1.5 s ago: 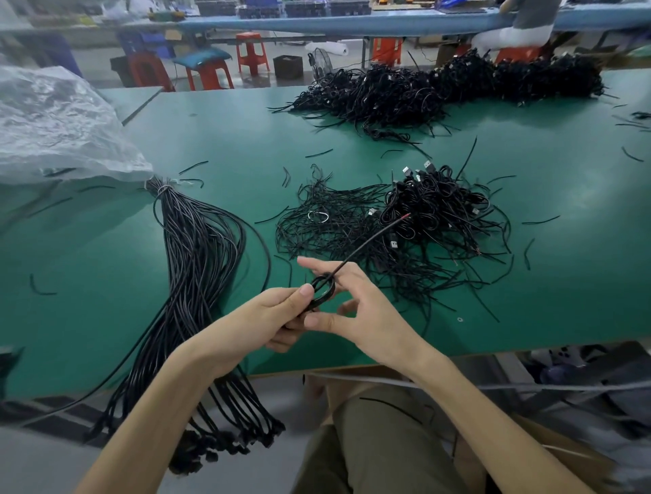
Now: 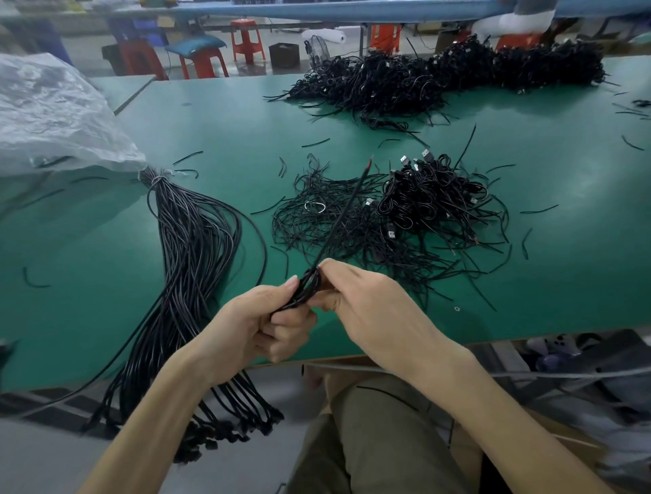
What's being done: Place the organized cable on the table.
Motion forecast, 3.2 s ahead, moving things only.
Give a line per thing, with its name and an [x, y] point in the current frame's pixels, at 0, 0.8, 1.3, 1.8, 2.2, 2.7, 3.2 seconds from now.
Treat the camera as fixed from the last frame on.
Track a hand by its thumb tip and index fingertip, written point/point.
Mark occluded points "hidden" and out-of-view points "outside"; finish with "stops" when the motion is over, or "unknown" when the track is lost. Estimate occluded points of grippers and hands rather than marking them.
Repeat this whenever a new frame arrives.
coiled black USB cable: [304, 288] [306, 285] [314, 278] [303, 283] [317, 281] [319, 289] [317, 270]
left hand: [299, 279]/[276, 320] [321, 303]/[314, 291] [307, 278]/[310, 263] [316, 307]/[319, 284] [289, 284]/[297, 282] [326, 298]/[329, 283] [330, 281]/[327, 265]
right hand: [316, 292]/[320, 295] [321, 285]/[325, 307] [322, 283]/[328, 302] [318, 292]/[322, 311] [334, 286]/[341, 306] [329, 293]/[336, 313] [337, 282]/[346, 284]

